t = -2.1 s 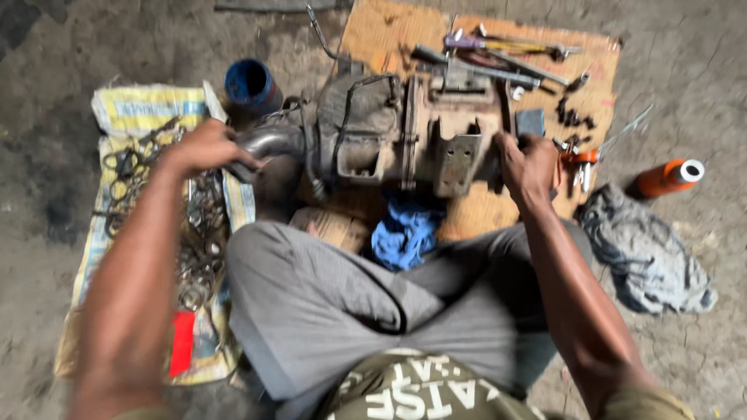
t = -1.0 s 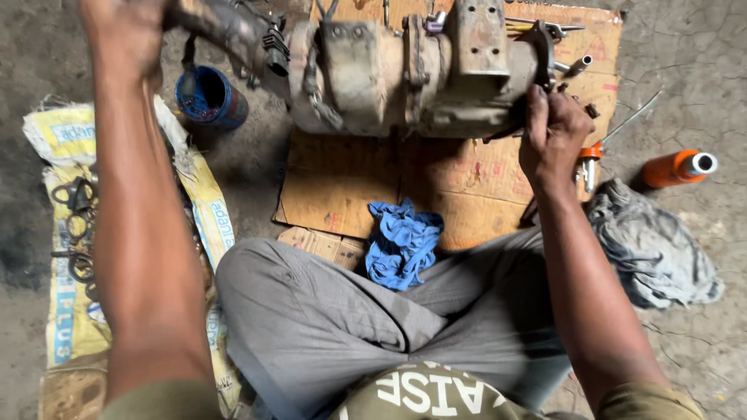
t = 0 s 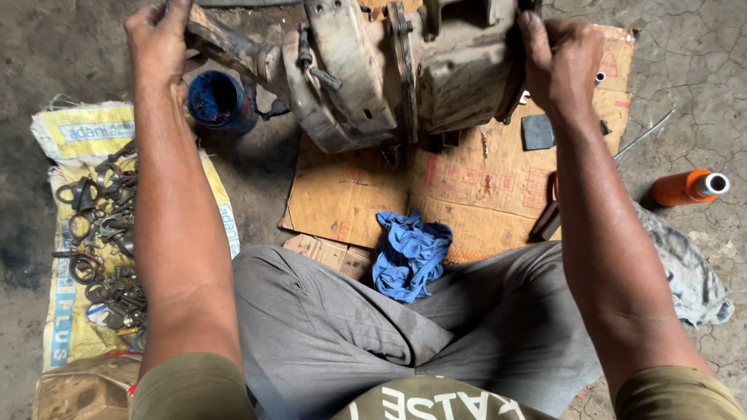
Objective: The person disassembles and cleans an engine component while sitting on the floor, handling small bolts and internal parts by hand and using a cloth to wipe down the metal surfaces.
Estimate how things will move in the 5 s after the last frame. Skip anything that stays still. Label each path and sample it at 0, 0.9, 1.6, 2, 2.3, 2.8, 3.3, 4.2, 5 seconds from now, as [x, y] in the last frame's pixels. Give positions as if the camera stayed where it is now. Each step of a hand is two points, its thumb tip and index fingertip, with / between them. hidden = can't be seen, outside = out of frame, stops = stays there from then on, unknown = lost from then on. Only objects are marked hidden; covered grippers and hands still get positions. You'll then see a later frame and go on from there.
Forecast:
metal exhaust catalytic converter assembly: [397, 70] [399, 82] [468, 140] [448, 150] [448, 175] [432, 106] [430, 83] [423, 93] [423, 93]
blue cloth: [410, 255] [410, 255] [410, 255] [410, 255] [410, 255] [410, 255] [410, 255] [390, 260] [396, 255]
left hand: outside/[189, 5] [191, 33]/[168, 24] [294, 238]/[182, 227] [257, 266]/[183, 249] [208, 213]/[176, 172] [249, 13]/[234, 7] outside [301, 153]/[277, 137] [392, 255]/[406, 219]
right hand: [530, 17]/[533, 39] [555, 34]/[552, 65] [616, 62]/[603, 93] [615, 90]/[593, 116] [620, 188]/[595, 208] [595, 70]/[592, 97] [592, 32]/[583, 55] [419, 269]/[417, 233] [486, 212]/[499, 199]

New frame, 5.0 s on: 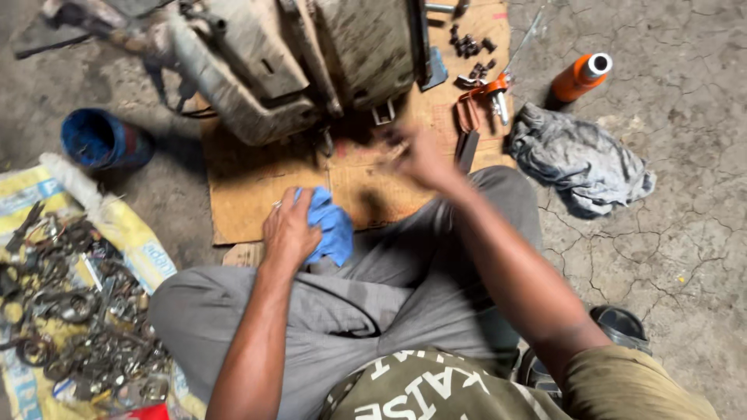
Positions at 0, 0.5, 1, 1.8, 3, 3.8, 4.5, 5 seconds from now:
blue cloth: [329, 229] [332, 223] [287, 239] stops
small steel bolt: hidden hidden hidden [316, 172] [313, 170] [311, 170] [311, 173] [234, 135]
small dark nut: hidden hidden hidden [325, 176] [323, 171] [321, 168] [338, 166] hidden
left hand: [317, 226]/[316, 186] [340, 241]/[328, 199] [327, 189]/[325, 160] [311, 167]/[309, 173] [312, 173]/[306, 164] [311, 174]/[306, 165] [312, 172]/[306, 163] [240, 134]/[220, 122]
right hand: [388, 154]/[397, 139] [473, 63]/[489, 53] [366, 145]/[368, 145] [329, 164]/[328, 162] [334, 165]/[329, 155] [333, 162]/[329, 156] [341, 157]/[334, 155] [322, 170]/[315, 171]

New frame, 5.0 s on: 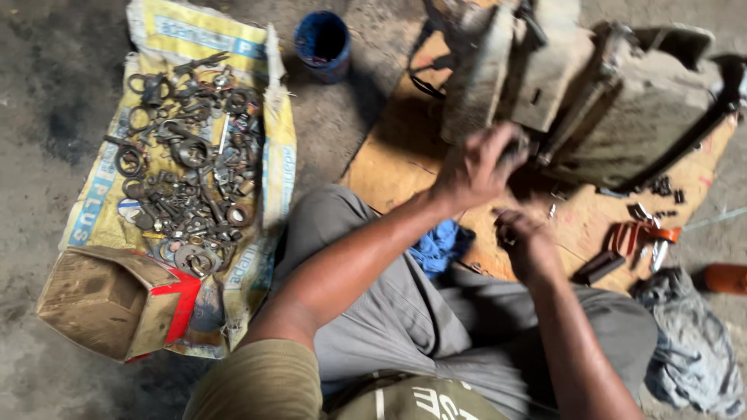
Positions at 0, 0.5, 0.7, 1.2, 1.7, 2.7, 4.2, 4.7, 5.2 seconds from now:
small steel bolt: [514, 149] outside outside outside [522, 32] [631, 159] [628, 177] [608, 180] [593, 214]
left hand: [519, 152]/[514, 133] outside outside outside outside [621, 162]/[626, 148] [615, 186]/[619, 173] [605, 186]/[608, 175] [585, 215]/[591, 204]
right hand: [510, 214]/[497, 209] [377, 102]/[372, 60] [365, 96]/[356, 49] [361, 99]/[359, 70] [419, 77]/[408, 57] [582, 221]/[653, 172] [582, 228]/[666, 180] [573, 235]/[645, 183] [603, 235]/[611, 215]

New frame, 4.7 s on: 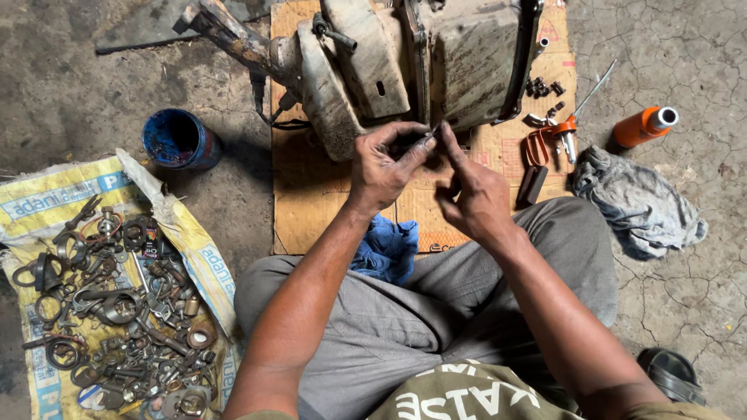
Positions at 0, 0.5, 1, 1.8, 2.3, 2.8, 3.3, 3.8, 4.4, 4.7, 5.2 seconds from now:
small steel bolt: [430, 135] [441, 167] [392, 141] [407, 132] [415, 135] [422, 131] [420, 133] [416, 138] [410, 137] stops
small dark nut: hidden hidden hidden hidden [444, 142] [429, 133] [427, 134] [423, 135] [419, 136] stops
left hand: [429, 143]/[428, 131] [435, 172]/[435, 159] [394, 145]/[390, 136] [410, 135]/[406, 127] [413, 142]/[410, 131] [415, 139]/[412, 130] [414, 140]/[409, 132] [414, 143]/[410, 134] [406, 143]/[405, 134] stops
right hand: [440, 191]/[458, 120] [458, 180]/[457, 158] [464, 172]/[474, 152] [463, 165]/[457, 160] [446, 144]/[446, 137] [433, 137]/[435, 131] [434, 135]/[433, 129] [433, 131]/[429, 136] [426, 130]/[422, 140] stops

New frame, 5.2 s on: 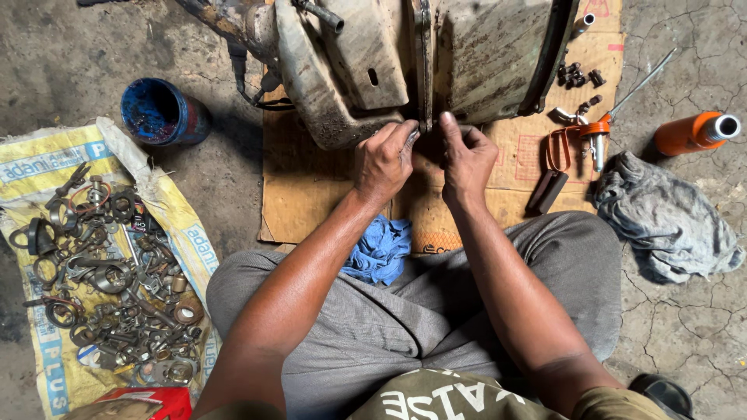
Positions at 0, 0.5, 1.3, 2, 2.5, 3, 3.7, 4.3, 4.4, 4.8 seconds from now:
blue cloth: [379, 252] [379, 252] [379, 252] [379, 252] [379, 252] [379, 252] [379, 252] [400, 234] [414, 216] [373, 216]
left hand: [413, 135]/[413, 122] [411, 136]/[413, 122] [410, 136]/[412, 123] [409, 137]/[411, 121] [407, 136]/[409, 123] [399, 137]/[408, 123] [405, 136]/[412, 128] [417, 232]/[406, 194] [437, 230]/[422, 187] [367, 182]/[366, 163]
right hand: [445, 122]/[440, 131] [442, 122]/[439, 129] [440, 121]/[437, 126] [445, 121]/[439, 127] [437, 121]/[436, 127] [437, 118]/[434, 132] [443, 119]/[439, 130] [413, 196]/[407, 172] [434, 187]/[391, 181] [390, 245]/[396, 212]

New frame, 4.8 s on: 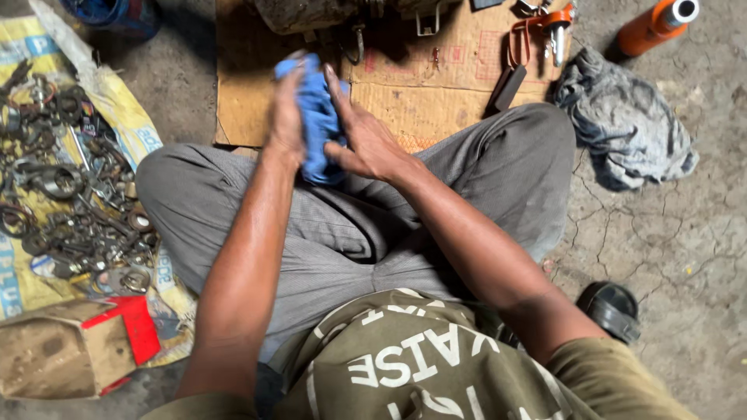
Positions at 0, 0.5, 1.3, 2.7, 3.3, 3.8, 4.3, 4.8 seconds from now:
blue cloth: [315, 117] [320, 128] [360, 162] stops
small steel bolt with nut: hidden hidden outside [373, 79] [370, 83] [367, 82] [363, 86] [377, 81]
left hand: [304, 76]/[305, 59] [325, 94]/[313, 81] [373, 132]/[369, 106] [368, 82]/[369, 72] [369, 86]/[369, 74] [366, 85]/[368, 72] [368, 85]/[363, 66] [372, 82]/[377, 66]
right hand: [329, 141]/[336, 110] [410, 92]/[423, 72] outside [385, 84]/[389, 72] [383, 82]/[382, 78] [383, 79]/[379, 76] [381, 84]/[379, 75] [392, 71]/[386, 77]

